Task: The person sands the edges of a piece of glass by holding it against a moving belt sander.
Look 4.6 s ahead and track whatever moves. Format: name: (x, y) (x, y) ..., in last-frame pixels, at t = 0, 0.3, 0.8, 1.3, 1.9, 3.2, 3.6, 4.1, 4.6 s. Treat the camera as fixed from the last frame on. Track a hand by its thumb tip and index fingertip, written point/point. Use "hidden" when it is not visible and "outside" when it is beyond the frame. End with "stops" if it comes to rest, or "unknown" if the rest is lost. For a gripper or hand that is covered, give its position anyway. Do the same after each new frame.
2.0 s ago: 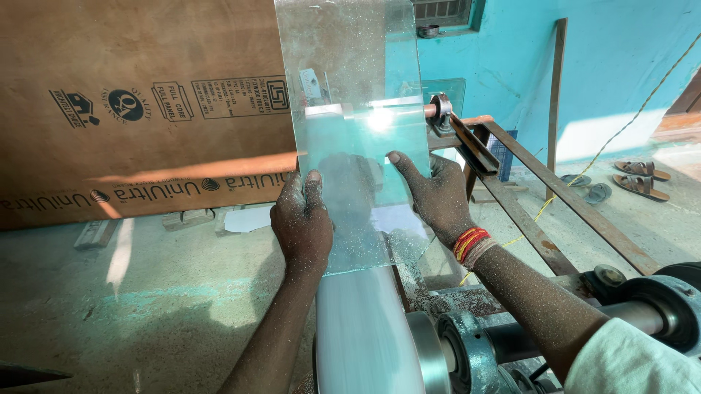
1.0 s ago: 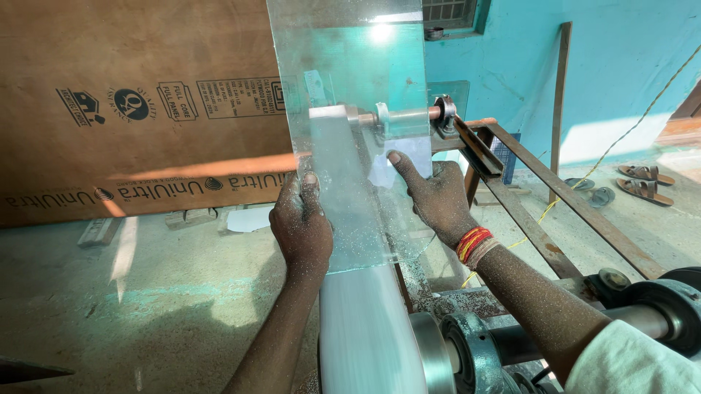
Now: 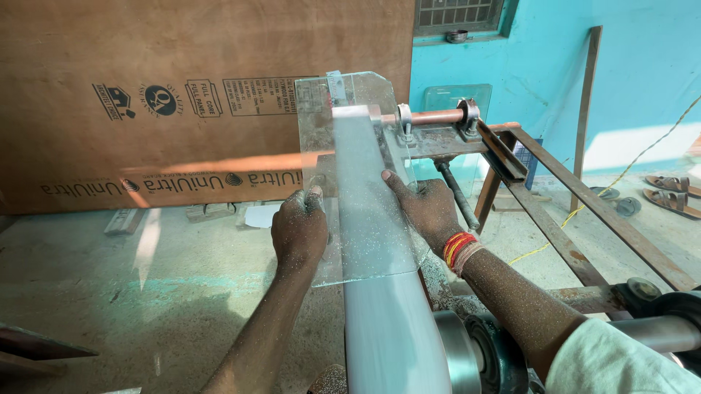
clear glass pane with clipped corners: (353, 170) (375, 174) (399, 164) (368, 159) (352, 140) (341, 145) (377, 157) (403, 149) (343, 152)
left hand: (316, 190)/(321, 214) (333, 190)/(334, 209) (354, 183)/(355, 204) (326, 185)/(327, 203) (303, 179)/(302, 192) (295, 179)/(301, 196) (337, 183)/(337, 198) (357, 175)/(354, 189) (298, 185)/(302, 205)
right hand: (384, 179)/(404, 215) (403, 180)/(425, 214) (423, 176)/(444, 215) (399, 172)/(424, 207) (386, 164)/(402, 200) (377, 160)/(395, 200) (411, 173)/(431, 211) (436, 167)/(455, 210) (376, 168)/(396, 209)

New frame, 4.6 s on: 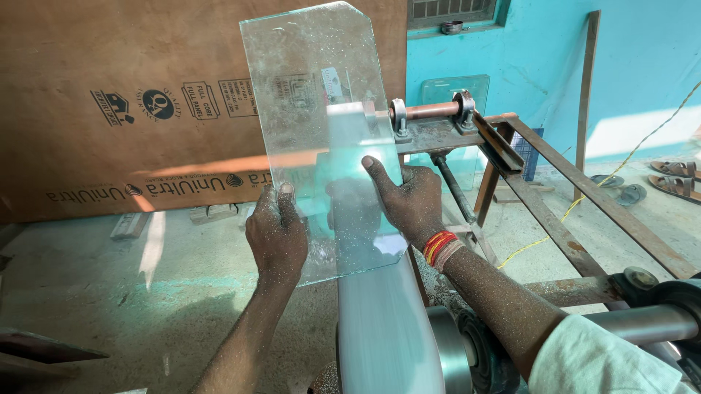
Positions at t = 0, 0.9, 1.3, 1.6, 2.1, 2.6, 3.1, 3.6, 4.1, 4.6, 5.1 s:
clear glass pane with clipped corners: (331, 148) (418, 121) (440, 69) (511, 61) (394, 115) (347, 128) (336, 152) (333, 161) (324, 162) (320, 151) (323, 148)
left hand: (286, 182)/(292, 202) (353, 164)/(359, 178) (396, 156)/(388, 150) (458, 213)/(440, 184) (363, 124)/(356, 128) (321, 140)/(312, 147) (314, 156)/(293, 166) (313, 161)/(297, 174) (301, 163)/(285, 181) (298, 158)/(281, 176) (302, 157)/(284, 178)
right hand: (365, 163)/(386, 203) (449, 153)/(462, 194) (454, 111)/(462, 107) (483, 93)/(464, 76) (420, 101)/(430, 120) (364, 136)/(382, 147) (358, 159)/(377, 166) (356, 167)/(377, 171) (345, 168)/(373, 175) (347, 163)/(371, 168) (352, 163)/(370, 168)

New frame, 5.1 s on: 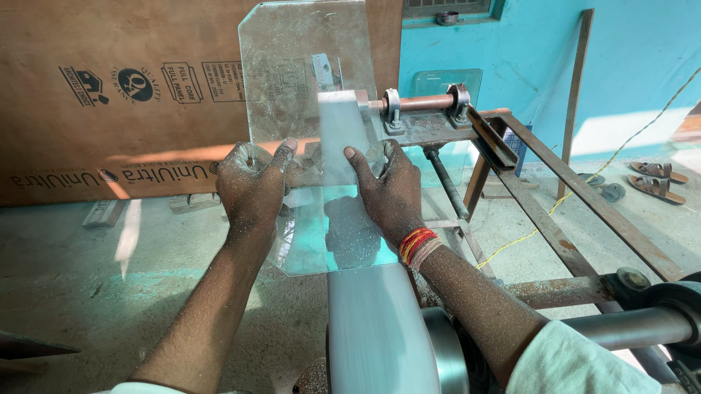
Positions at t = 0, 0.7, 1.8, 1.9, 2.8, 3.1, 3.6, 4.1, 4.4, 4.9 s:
clear glass pane with clipped corners: (315, 137) (346, 132) (354, 150) (355, 150) (313, 133) (317, 124) (354, 118) (365, 114) (337, 116) (311, 142)
left hand: (293, 146)/(274, 168) (324, 139)/(302, 161) (333, 154)/(316, 172) (333, 154)/(314, 171) (288, 149)/(266, 171) (293, 142)/(269, 167) (327, 131)/(303, 144) (337, 129)/(312, 140) (311, 135)/(285, 156) (288, 148)/(265, 171)
right hand: (346, 154)/(363, 159) (379, 150)/(395, 159) (385, 160)/(401, 171) (385, 160)/(400, 171) (347, 152)/(361, 155) (356, 151)/(371, 150) (391, 146)/(403, 149) (400, 143)/(416, 135) (376, 141)/(396, 135) (346, 152)/(356, 157)

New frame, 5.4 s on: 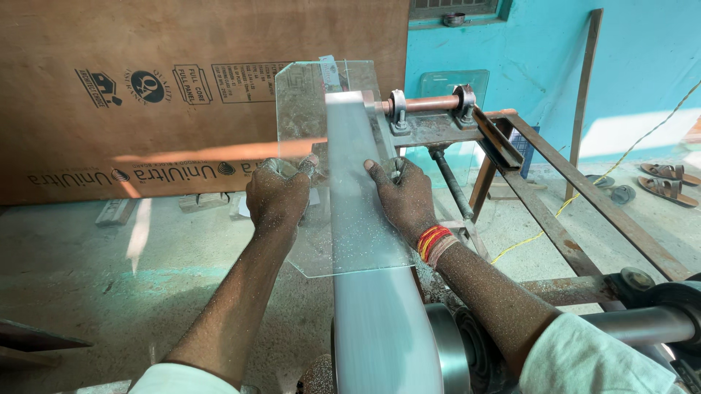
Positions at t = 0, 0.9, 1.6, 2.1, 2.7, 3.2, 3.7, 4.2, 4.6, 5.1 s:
clear glass pane with clipped corners: (337, 164) (346, 138) (313, 155) (297, 145) (289, 129) (279, 122) (271, 120) (277, 128) (300, 159) (305, 171)
left hand: (317, 160)/(297, 179) (325, 139)/(324, 158) (295, 157)/(309, 185) (285, 168)/(300, 185) (283, 168)/(297, 182) (279, 162)/(297, 187) (274, 165)/(296, 185) (274, 173)/(294, 194) (285, 179)/(307, 212) (283, 186)/(310, 213)
right hand: (366, 165)/(380, 183) (399, 141)/(422, 184) (362, 150)/(405, 176) (353, 147)/(397, 165) (355, 142)/(397, 156) (352, 138)/(395, 146) (350, 139)/(395, 145) (348, 142)/(390, 155) (350, 152)/(392, 167) (351, 160)/(394, 176)

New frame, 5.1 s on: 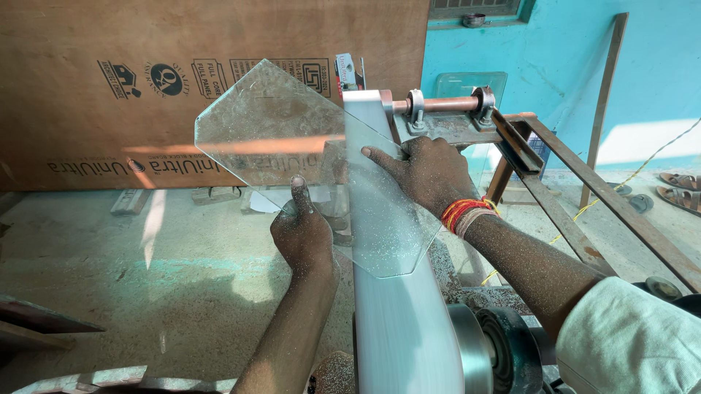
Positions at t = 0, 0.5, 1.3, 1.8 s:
clear glass pane with clipped corners: (320, 166) (310, 142) (313, 197) (314, 200)
left hand: (298, 180)/(323, 208) (293, 171)/(320, 199) (234, 117)/(209, 115) (230, 131)/(214, 161)
right hand: (366, 157)/(408, 174) (372, 138)/(413, 162) (356, 166)/(390, 148) (350, 160)/(394, 159)

